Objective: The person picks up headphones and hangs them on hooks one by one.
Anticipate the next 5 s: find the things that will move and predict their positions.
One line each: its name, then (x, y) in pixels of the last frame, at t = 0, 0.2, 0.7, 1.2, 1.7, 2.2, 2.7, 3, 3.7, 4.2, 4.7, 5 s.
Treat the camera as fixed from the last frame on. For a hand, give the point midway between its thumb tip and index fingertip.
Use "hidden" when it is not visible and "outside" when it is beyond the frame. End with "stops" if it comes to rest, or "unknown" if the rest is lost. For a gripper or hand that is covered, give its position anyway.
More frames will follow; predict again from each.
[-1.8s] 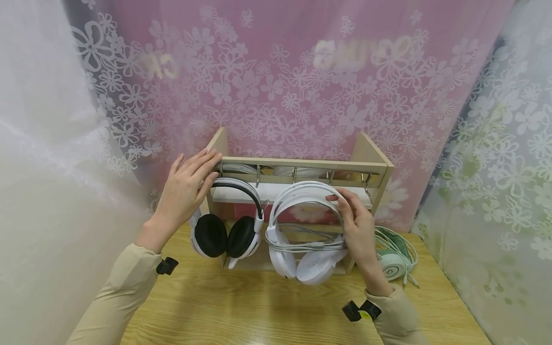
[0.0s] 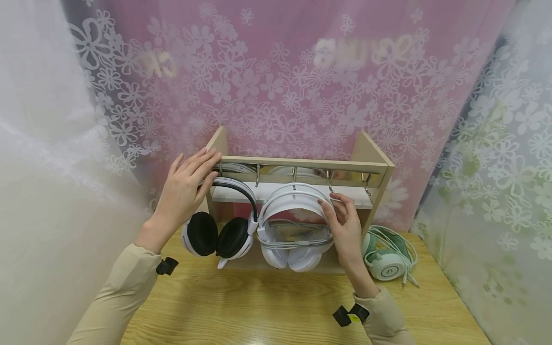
right hand: (333, 199) (333, 202) (337, 206) (347, 210) (368, 212) (386, 218) (391, 230) (388, 241) (380, 253) (380, 251) (383, 255) (384, 259)

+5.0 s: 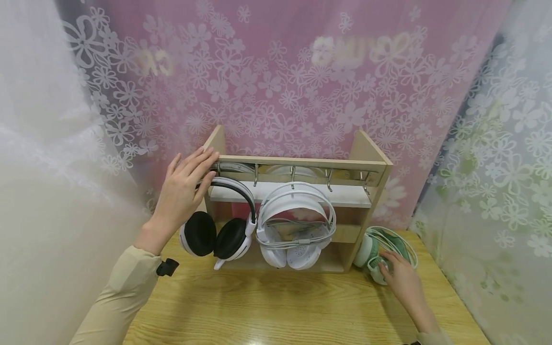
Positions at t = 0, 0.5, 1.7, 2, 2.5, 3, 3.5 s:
mint green headphones: (385, 256) (385, 260) (386, 275) stops
right hand: (383, 257) (386, 265) (392, 284) (390, 282) (417, 253) (433, 253) (429, 265)

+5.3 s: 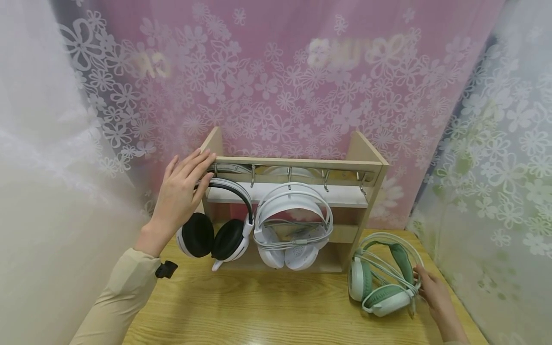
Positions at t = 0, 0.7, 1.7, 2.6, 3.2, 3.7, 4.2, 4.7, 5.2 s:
mint green headphones: (386, 275) (386, 277) (387, 282) (390, 283) (390, 278) (387, 272) (386, 268) (384, 263) (384, 257)
right hand: (417, 265) (421, 264) (426, 263) (428, 258) (429, 250) (425, 243) (425, 236) (423, 229) (423, 224)

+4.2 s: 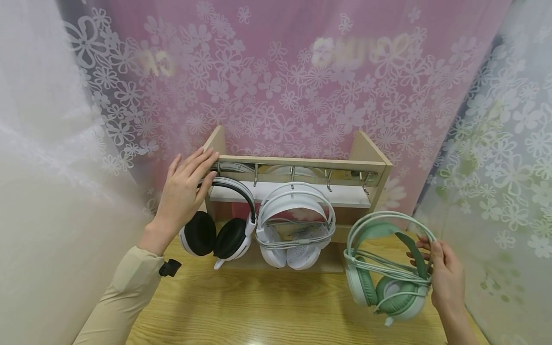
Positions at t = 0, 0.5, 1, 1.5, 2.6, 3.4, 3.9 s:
mint green headphones: (389, 268) (387, 264) (387, 258) (389, 252) (375, 240) (372, 236) (371, 236)
right hand: (428, 237) (426, 230) (426, 225) (431, 218) (411, 210) (413, 215) (414, 219)

